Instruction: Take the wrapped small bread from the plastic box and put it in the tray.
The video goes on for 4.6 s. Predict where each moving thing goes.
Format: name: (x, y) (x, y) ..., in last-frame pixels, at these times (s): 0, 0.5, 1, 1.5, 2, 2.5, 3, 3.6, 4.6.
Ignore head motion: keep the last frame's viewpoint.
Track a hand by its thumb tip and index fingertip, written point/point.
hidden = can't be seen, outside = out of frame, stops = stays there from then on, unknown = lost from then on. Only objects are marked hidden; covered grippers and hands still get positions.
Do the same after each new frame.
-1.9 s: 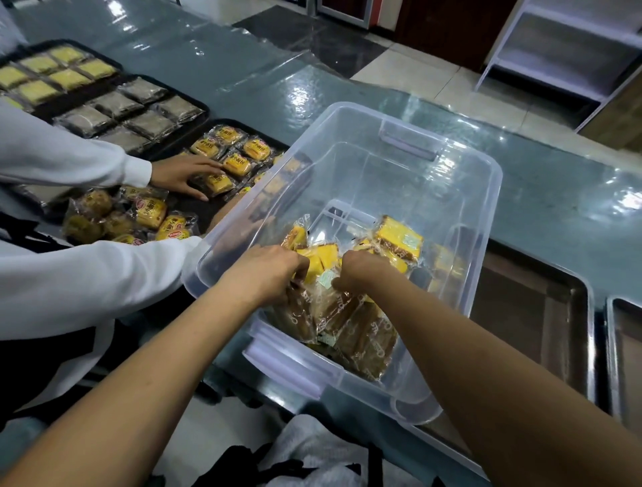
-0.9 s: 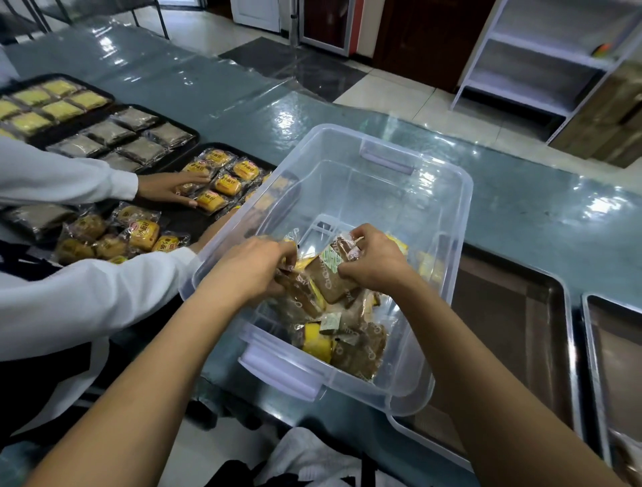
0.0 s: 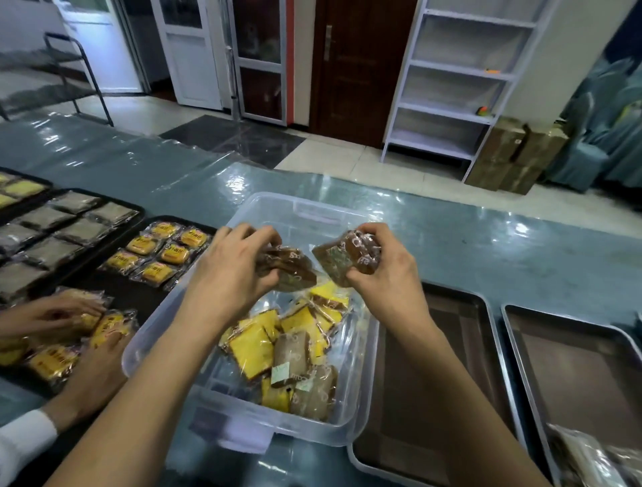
bunch of wrapped brown bread: (288, 268) (390, 258) (543, 317) outside outside outside outside (641, 483) hidden
bunch of wrapped brown bread: (347, 257) (475, 256) outside outside outside outside outside outside hidden
left hand: (284, 271)/(279, 245) (375, 261)/(377, 230) (504, 313)/(511, 284) (616, 388)/(625, 360) outside (641, 462)/(634, 444) (606, 449)/(594, 415) (621, 440)/(607, 417) (432, 378)/(421, 354)
right hand: (343, 270)/(356, 233) (453, 267)/(478, 229) (585, 329)/(619, 293) outside outside outside outside outside (435, 353)/(423, 333)

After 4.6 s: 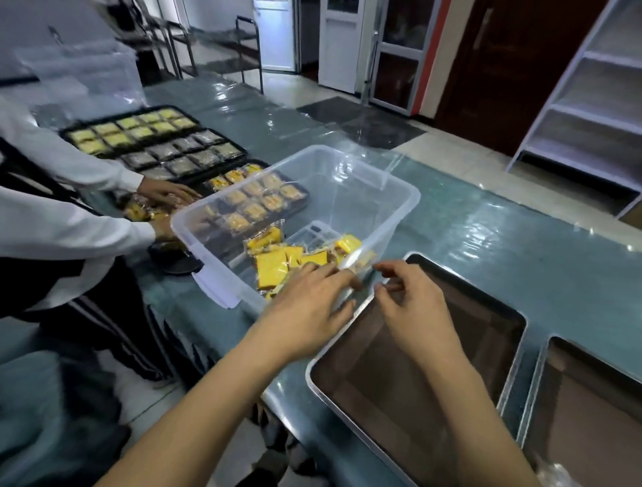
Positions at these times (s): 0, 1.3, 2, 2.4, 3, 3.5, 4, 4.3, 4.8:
wrapped brown bread slice: hidden (292, 277) (270, 290) (262, 283) (263, 260) (266, 251) (277, 210) (297, 186) (393, 235)
wrapped brown bread slice: hidden (299, 313) (299, 313) (299, 313) (299, 308) (293, 296) (305, 213) (325, 184) (438, 247)
left hand: (355, 297)/(360, 281) (294, 260)/(310, 252) (281, 286)/(306, 277) (271, 276)/(293, 268) (262, 252)/(275, 246) (259, 238)/(272, 229) (265, 193)/(278, 182) (283, 170)/(299, 154) (385, 210)/(398, 193)
right hand: (377, 289)/(372, 267) (337, 220)/(336, 210) (337, 222)/(338, 215) (327, 235)/(331, 233) (296, 295)/(308, 286) (304, 281)/(305, 267) (323, 215)/(318, 199) (351, 196)/(348, 173) (468, 264)/(473, 234)

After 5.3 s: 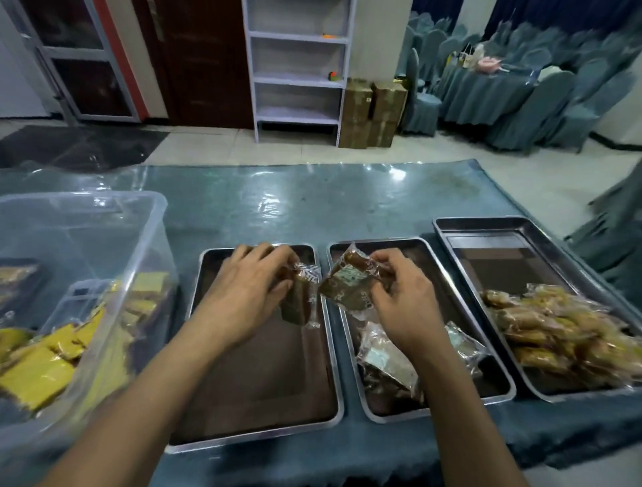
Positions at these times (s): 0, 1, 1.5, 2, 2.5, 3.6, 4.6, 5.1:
wrapped brown bread slice: (301, 294) (407, 361) (402, 361) (393, 361) (393, 361) (393, 361) hidden hidden
wrapped brown bread slice: (352, 279) (465, 348) (458, 345) (478, 344) (478, 344) hidden hidden hidden
left hand: (296, 283)/(302, 263) (392, 333)/(383, 325) (399, 344)/(385, 332) (400, 332)/(393, 316) (343, 344)/(334, 328) (57, 467)/(56, 433) outside outside
right hand: (381, 285)/(375, 264) (475, 336)/(476, 319) (468, 331)/(466, 313) (433, 316)/(424, 298) (368, 316)/(356, 303) (112, 406)/(92, 396) (38, 291)/(32, 282) (23, 285)/(27, 279)

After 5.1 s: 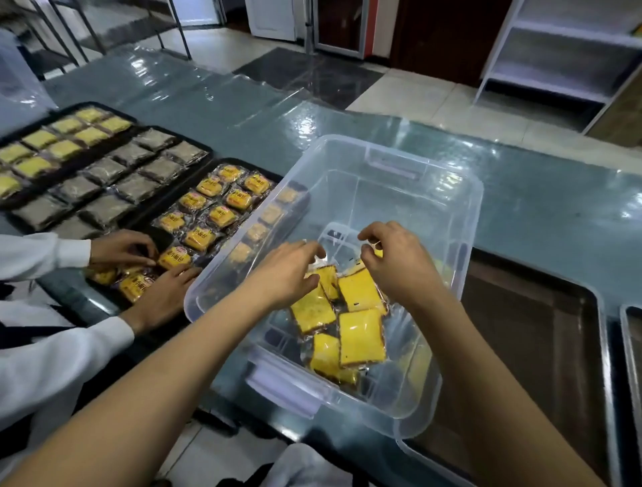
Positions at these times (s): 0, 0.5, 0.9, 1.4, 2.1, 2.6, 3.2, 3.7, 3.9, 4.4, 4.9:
pair of wrapped yellow bread slices: (313, 304) (313, 304) (316, 307) (307, 298) (302, 288) (301, 291) (299, 289) (301, 290) (302, 289) (304, 261) (335, 210)
pair of wrapped yellow bread slices: (361, 336) (361, 336) (361, 336) (361, 336) (357, 337) (354, 348) (353, 335) (360, 313) (361, 316) (354, 272) (416, 206)
left hand: (322, 276)/(325, 253) (313, 303)/(335, 260) (306, 294)/(335, 256) (306, 289)/(327, 250) (302, 282)/(309, 237) (301, 286)/(306, 241) (299, 283)/(304, 238) (302, 287)/(307, 241) (301, 285)/(307, 242) (301, 258)/(308, 221) (334, 218)/(347, 160)
right hand: (363, 244)/(360, 235) (362, 256)/(360, 250) (360, 259)/(359, 254) (359, 266)/(360, 261) (356, 333)/(354, 295) (360, 323)/(361, 301) (362, 312)/(357, 294) (366, 292)/(363, 265) (367, 296)/(364, 268) (376, 274)/(375, 250) (434, 224)/(455, 182)

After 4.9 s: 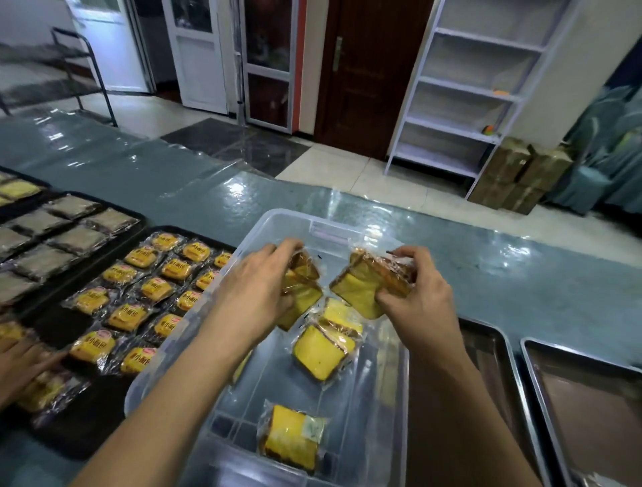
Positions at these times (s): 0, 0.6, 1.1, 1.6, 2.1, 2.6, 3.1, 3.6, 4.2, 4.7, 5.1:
pair of wrapped yellow bread slices: (299, 289) (444, 318) (480, 409) (425, 478) (418, 471) (422, 473) (411, 475) stops
pair of wrapped yellow bread slices: (369, 283) (537, 338) (567, 434) outside outside outside (489, 476) stops
left hand: (295, 293)/(304, 241) (445, 327)/(461, 271) (475, 415)/(487, 374) (440, 473)/(439, 432) (421, 455)/(428, 416) (423, 445)/(438, 413) (478, 400)/(473, 375) (439, 351)/(434, 325) (315, 347)/(313, 321) (271, 345)/(273, 322) (268, 336)/(277, 316)
right hand: (382, 294)/(394, 259) (530, 343)/(558, 308) (558, 434)/(563, 400) (508, 482)/(504, 450) (492, 480)/(489, 437) (493, 463)/(488, 433) (487, 399)/(483, 375) (449, 338)/(444, 317) (366, 316)/(361, 296) (320, 308)/(316, 294) (322, 314)/(320, 302)

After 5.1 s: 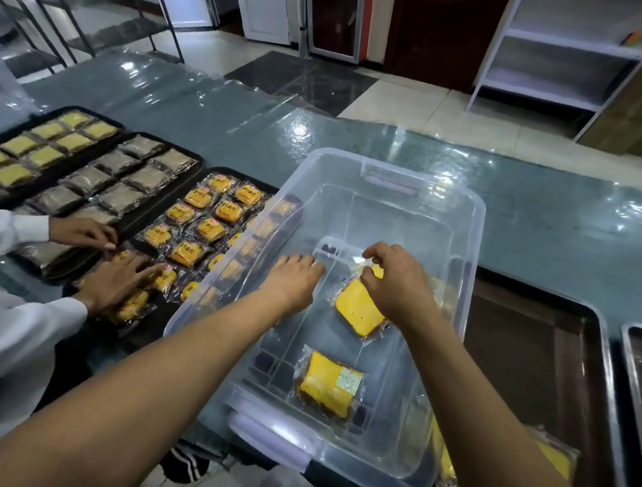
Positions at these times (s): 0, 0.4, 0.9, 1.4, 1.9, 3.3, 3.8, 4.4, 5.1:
pair of wrapped yellow bread slices: hidden hidden (290, 340) (307, 350) (324, 384) (304, 317) (304, 320) (305, 320) (304, 295)
pair of wrapped yellow bread slices: (361, 303) (361, 303) (361, 303) (361, 303) (361, 303) (369, 295) (374, 295) (378, 296) (357, 282)
left hand: (307, 286)/(319, 266) (298, 284)/(310, 270) (318, 331)/(336, 305) (310, 351)/(314, 324) (323, 387)/(339, 352) (291, 319)/(299, 293) (290, 322)/(298, 296) (290, 321)/(298, 295) (293, 302)/(296, 275)
right hand: (364, 271)/(364, 257) (370, 271)/(368, 259) (367, 271)/(367, 259) (368, 269)/(369, 256) (368, 268)/(369, 257) (354, 302)/(336, 278) (352, 297)/(341, 285) (354, 300)/(352, 292) (371, 283)/(360, 259)

